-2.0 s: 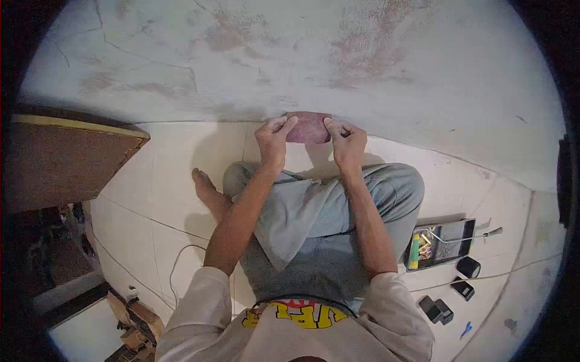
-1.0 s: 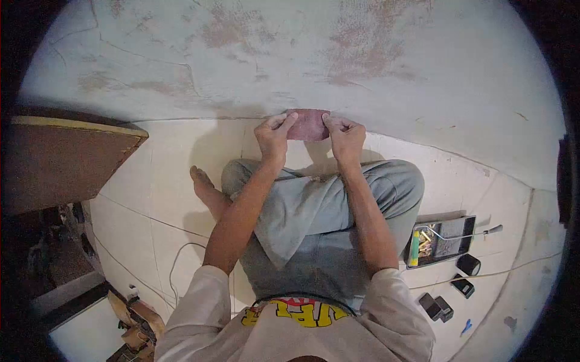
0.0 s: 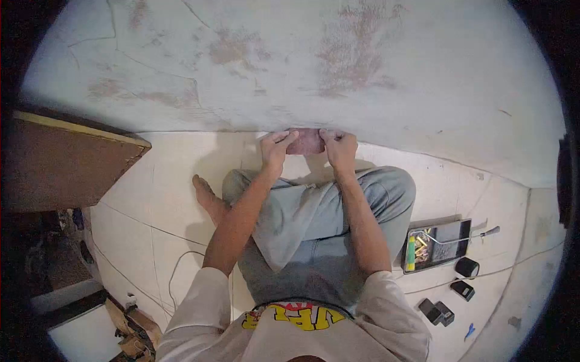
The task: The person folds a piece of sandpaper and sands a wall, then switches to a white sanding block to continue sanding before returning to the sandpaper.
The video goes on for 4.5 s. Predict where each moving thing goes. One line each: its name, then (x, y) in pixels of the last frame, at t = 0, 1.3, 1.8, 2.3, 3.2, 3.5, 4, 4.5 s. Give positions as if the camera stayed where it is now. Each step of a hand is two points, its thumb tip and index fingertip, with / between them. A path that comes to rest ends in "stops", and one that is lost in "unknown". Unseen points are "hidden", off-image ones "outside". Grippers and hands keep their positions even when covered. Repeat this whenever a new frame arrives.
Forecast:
right hand: (323, 128)/(329, 140) (317, 131)/(323, 142) (318, 133)/(325, 142) (317, 142)/(322, 135) (312, 150)/(319, 148) (311, 153)/(319, 151) (312, 151)/(319, 149) (316, 149)/(321, 150)

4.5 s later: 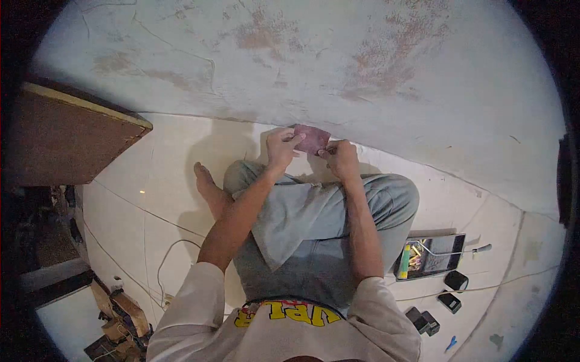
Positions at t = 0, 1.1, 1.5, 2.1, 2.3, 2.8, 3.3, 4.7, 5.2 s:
folded reddish sandpaper with a white side: (312, 139) (314, 142) (316, 139) (309, 148) (311, 154) (313, 147) (313, 140) stops
left hand: (304, 133)/(299, 131) (309, 139)/(304, 133) (311, 139)/(304, 132) (304, 139)/(301, 136) (305, 148)/(299, 144) (308, 141)/(305, 135) (306, 136)/(302, 129) (309, 130)/(302, 128) (310, 131)/(305, 128)
right hand: (324, 149)/(329, 150) (318, 147)/(324, 151) (320, 151)/(330, 148) (314, 147)/(322, 142) (317, 158)/(325, 156) (322, 149)/(327, 143) (324, 142)/(329, 138) (334, 134)/(340, 136) (335, 133)/(342, 135)

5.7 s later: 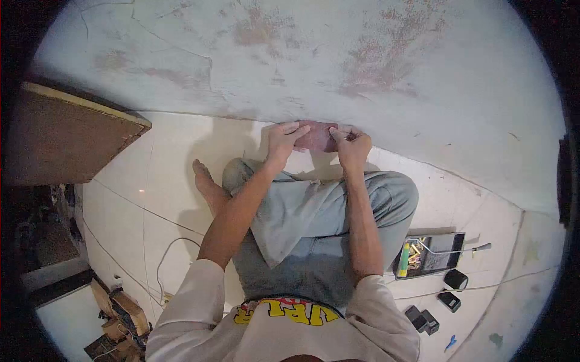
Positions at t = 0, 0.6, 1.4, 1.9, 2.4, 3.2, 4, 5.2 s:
left hand: (306, 126)/(302, 124) (308, 126)/(305, 127) (308, 129)/(303, 130) (310, 129)/(307, 129) (309, 131)/(307, 129) (310, 132)/(308, 134) (311, 135)/(305, 133) (310, 132)/(303, 130)

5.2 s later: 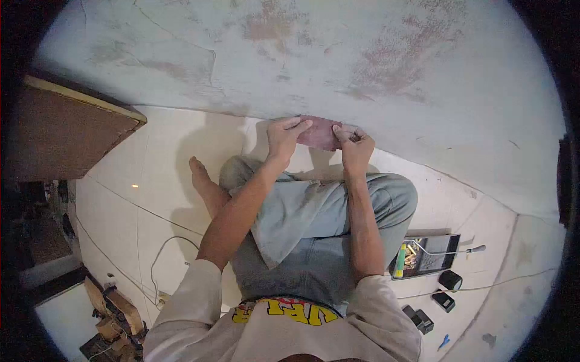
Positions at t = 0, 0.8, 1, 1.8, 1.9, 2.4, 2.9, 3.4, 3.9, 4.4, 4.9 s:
folded reddish sandpaper with a white side: (320, 133) (319, 134) (319, 133) (318, 134) (317, 134) (316, 135) (316, 136) (314, 136) (320, 147) (434, 136) (388, 123)
left hand: (312, 122)/(304, 120) (311, 123)/(307, 121) (308, 121)/(307, 119) (312, 122)/(303, 118) (310, 122)/(305, 119) (310, 123)/(306, 121) (307, 124)/(301, 120) (307, 124)/(304, 120) (313, 136)/(311, 136) (303, 132)/(305, 134) (302, 132)/(304, 132)
right hand: (337, 126)/(340, 128) (336, 128)/(340, 130) (336, 126)/(337, 129) (335, 127)/(336, 128) (336, 126)/(337, 128) (335, 129)/(337, 130) (334, 129)/(335, 131) (317, 133)/(313, 140) (322, 142)/(323, 136) (420, 134)/(450, 123) (377, 119)/(405, 106)

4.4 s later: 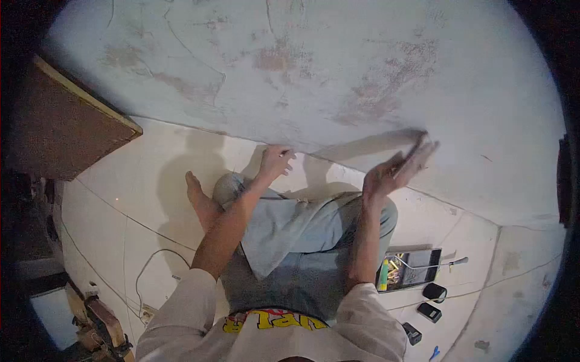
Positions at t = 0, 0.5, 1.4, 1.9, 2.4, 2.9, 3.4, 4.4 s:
folded reddish sandpaper with a white side: (412, 152) (373, 142) (384, 144) (368, 141) (375, 142) (392, 143) (371, 141) (400, 135)
right hand: (401, 150)/(427, 140) (362, 139)/(387, 127) (363, 143)/(386, 126) (356, 143)/(377, 126) (369, 143)/(393, 129) (377, 143)/(409, 135) (361, 140)/(385, 124) (384, 128)/(416, 125)

